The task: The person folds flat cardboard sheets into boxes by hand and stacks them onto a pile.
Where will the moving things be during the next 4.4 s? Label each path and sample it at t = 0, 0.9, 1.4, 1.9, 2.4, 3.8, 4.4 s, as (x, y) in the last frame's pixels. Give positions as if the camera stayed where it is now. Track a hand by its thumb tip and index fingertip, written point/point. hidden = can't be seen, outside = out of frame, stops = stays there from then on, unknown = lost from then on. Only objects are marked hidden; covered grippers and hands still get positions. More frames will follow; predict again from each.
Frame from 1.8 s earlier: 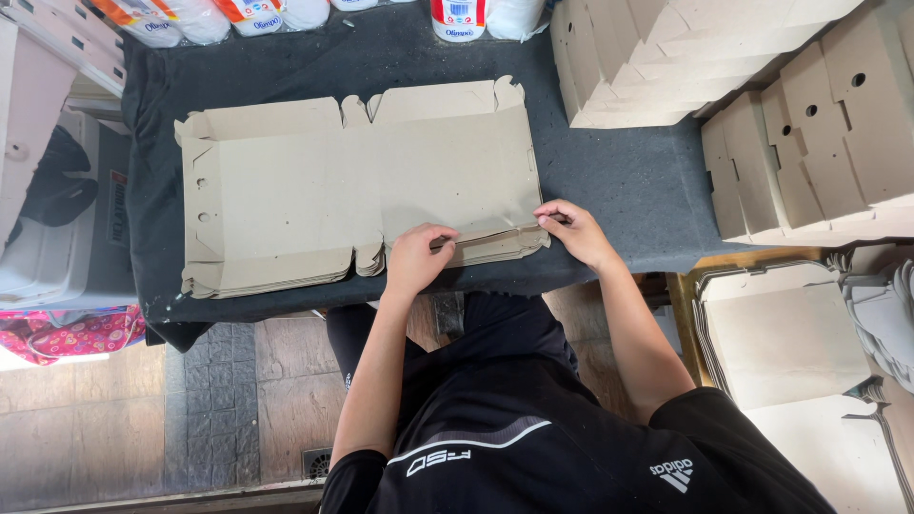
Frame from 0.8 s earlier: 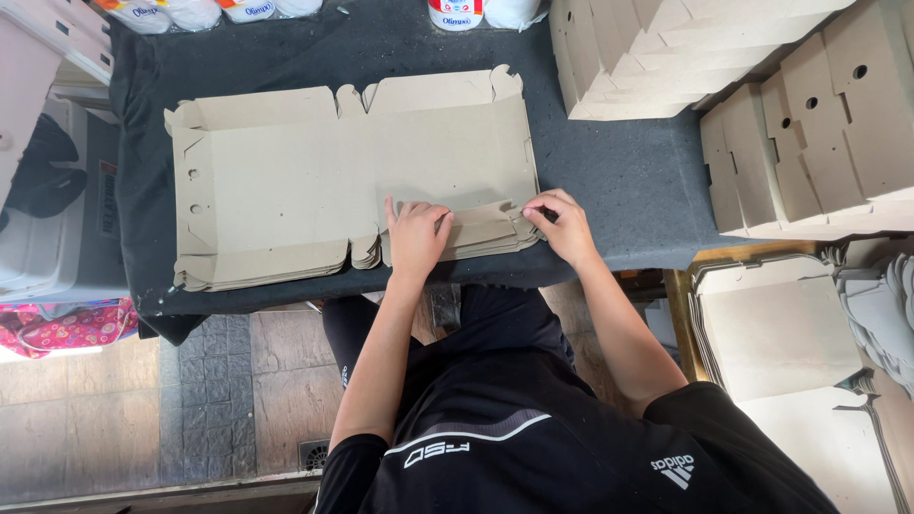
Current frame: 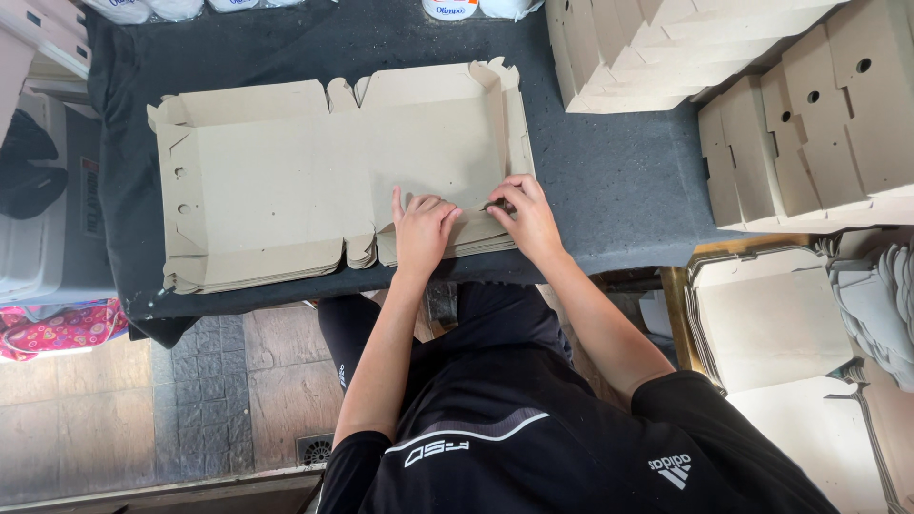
brown cardboard box blank: (343, 167) (353, 191) (362, 190) (357, 190) (357, 194) (506, 188) (514, 186)
left hand: (460, 211)/(455, 213) (460, 267)/(456, 263) (464, 269)/(459, 267) (463, 269)/(457, 266) (467, 273)/(462, 269) (564, 248)/(586, 242) (573, 259)/(587, 236)
right hand: (489, 208)/(491, 199) (514, 112)/(521, 103) (548, 117)/(545, 106) (521, 120)/(511, 114) (511, 128)/(514, 130) (694, 196)/(651, 194) (559, 257)/(555, 230)

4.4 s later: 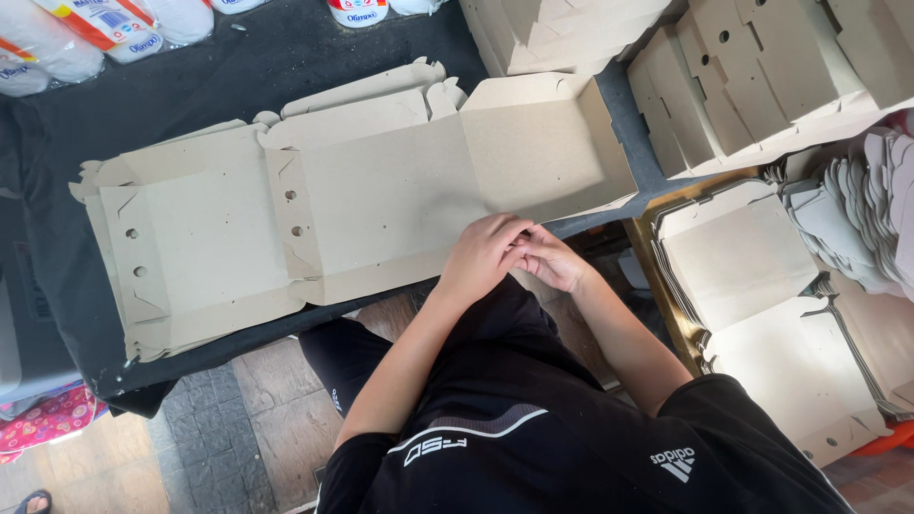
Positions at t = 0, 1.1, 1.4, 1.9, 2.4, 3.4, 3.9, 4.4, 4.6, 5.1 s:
brown cardboard box blank: (457, 186) (479, 180) (480, 181) (481, 181) (479, 182) (485, 177) (485, 180) (476, 184) (475, 182) (468, 187)
left hand: (527, 246)/(535, 221) (439, 253)/(439, 256) (452, 248)/(449, 252) (457, 241)/(452, 253) (456, 236)/(448, 255) (471, 233)/(464, 253) (480, 242)/(472, 260) (443, 173)/(430, 159) (421, 152)/(400, 111) (411, 136)/(416, 134)
right hand: (518, 245)/(509, 219) (517, 220)/(519, 209) (508, 218)/(517, 204) (510, 215)/(522, 205) (514, 212)/(511, 209) (498, 226)/(505, 222) (499, 233)/(504, 222) (515, 234)/(511, 239) (521, 228)/(514, 237) (526, 238)/(510, 252)

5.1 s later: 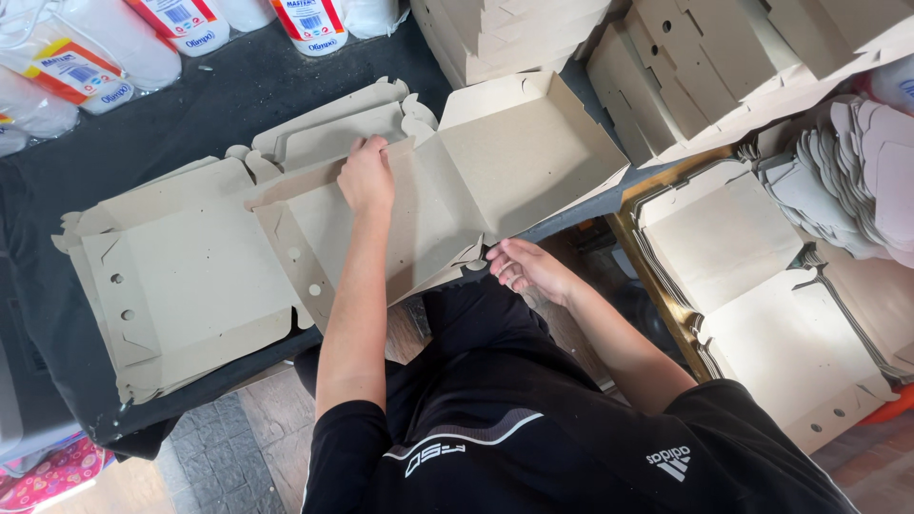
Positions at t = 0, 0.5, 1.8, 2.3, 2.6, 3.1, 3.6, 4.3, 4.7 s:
brown cardboard box blank: (443, 197) (454, 211) (515, 197) (533, 197) (537, 196) (541, 203) (554, 205) (572, 204) (600, 212)
left hand: (380, 153)/(385, 151) (406, 150)/(424, 146) (538, 188)/(546, 178) (575, 201)/(583, 190) (576, 197)/(583, 190) (589, 206)/(603, 194) (606, 208)/(624, 197) (624, 217)/(646, 206) (580, 238)/(603, 246)
right hand: (503, 241)/(489, 256) (520, 211)/(517, 188) (582, 182)/(565, 146) (596, 191)/(595, 157) (613, 195)/(604, 172) (602, 191)/(617, 152) (614, 194)/(633, 155) (617, 213)/(639, 154) (664, 219)/(693, 159)

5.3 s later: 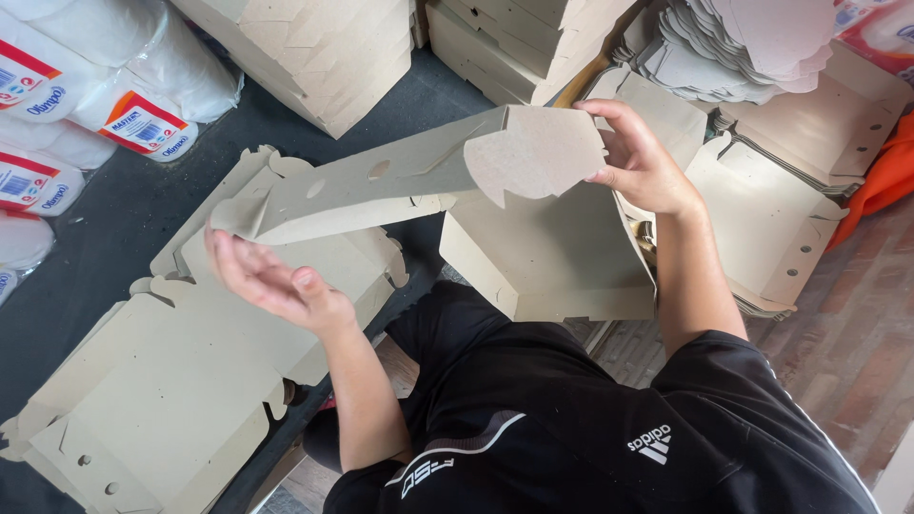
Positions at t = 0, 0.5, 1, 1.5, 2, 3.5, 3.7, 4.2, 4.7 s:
brown cardboard box blank: (493, 200) (418, 187) (397, 189) (401, 195) (373, 217) (391, 217) (388, 220) (376, 228) (371, 231)
left hand: (299, 274)/(220, 238) (220, 303)/(217, 236) (218, 252)/(213, 231) (243, 228)/(214, 189) (191, 249)/(110, 229) (332, 231)/(261, 194) (327, 233)/(263, 196) (299, 235)/(249, 203) (296, 234)/(244, 200)
right hand: (586, 175)/(584, 109) (518, 143)/(503, 81) (494, 133)/(473, 86) (503, 156)/(485, 106) (453, 170)/(449, 155) (479, 150)/(485, 100) (470, 152)/(476, 100) (456, 163)/(454, 112) (443, 166)/(444, 117)

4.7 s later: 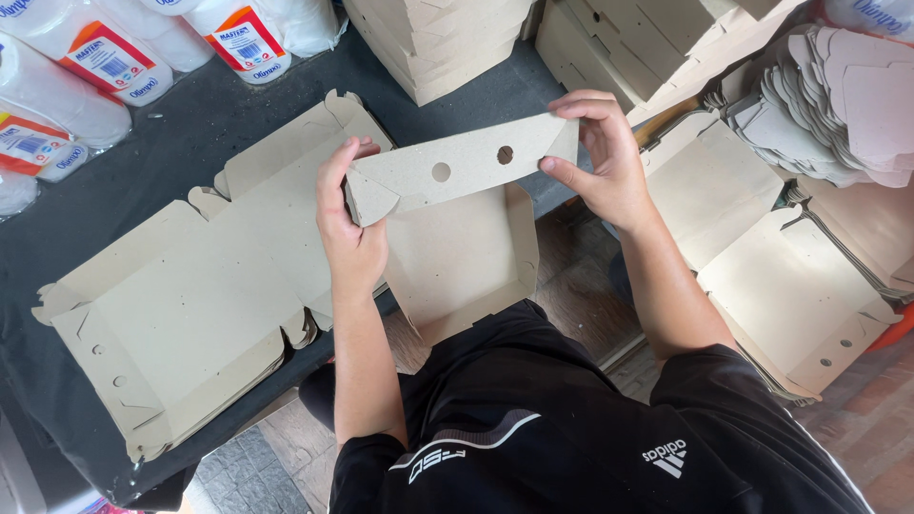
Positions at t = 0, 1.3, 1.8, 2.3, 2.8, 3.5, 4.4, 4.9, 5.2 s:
brown cardboard box blank: (457, 204) (456, 236) (454, 238) (424, 224) (413, 223) (391, 225) (370, 225) (369, 225) (355, 198)
left hand: (385, 187)/(353, 140) (400, 271)/(366, 219) (407, 346)/(366, 244) (420, 326)/(388, 268) (420, 309)/(397, 274) (437, 290)/(438, 263) (456, 275)/(452, 252) (432, 277)/(432, 251) (390, 284)/(323, 274)
right hand: (544, 160)/(562, 113) (534, 202)/(526, 195) (524, 183)/(514, 182) (496, 181)/(493, 171) (487, 201)/(478, 174) (478, 243)/(467, 182) (461, 262)/(454, 210) (458, 256)/(455, 204) (465, 265)/(440, 212)

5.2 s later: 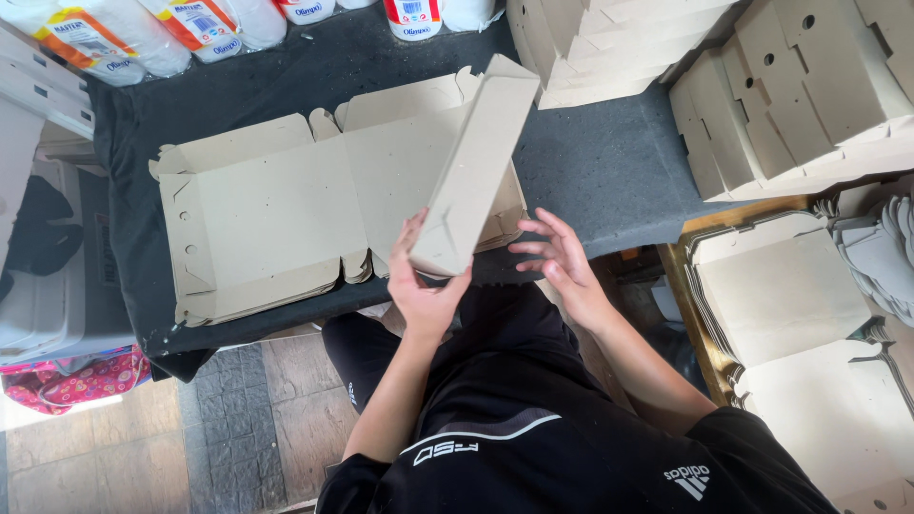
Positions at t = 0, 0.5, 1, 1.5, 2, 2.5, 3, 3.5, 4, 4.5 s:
brown cardboard box blank: (474, 168) (478, 174) (558, 115) (647, 17) outside outside hidden hidden hidden hidden
left hand: (471, 258)/(420, 224) (384, 234)/(351, 199) (446, 160)/(389, 80) (600, 159)/(548, 50) outside outside (556, 43)/outside (489, 209)/(489, 184) (453, 251)/(457, 232) (431, 225)/(437, 225)
right hand: (547, 266)/(540, 211) (616, 227)/(631, 197) (712, 179)/(713, 149) (807, 91)/(798, 69) outside outside (698, 21)/outside (597, 109)/(610, 82) (526, 213)/(515, 195) (508, 222)/(504, 210)

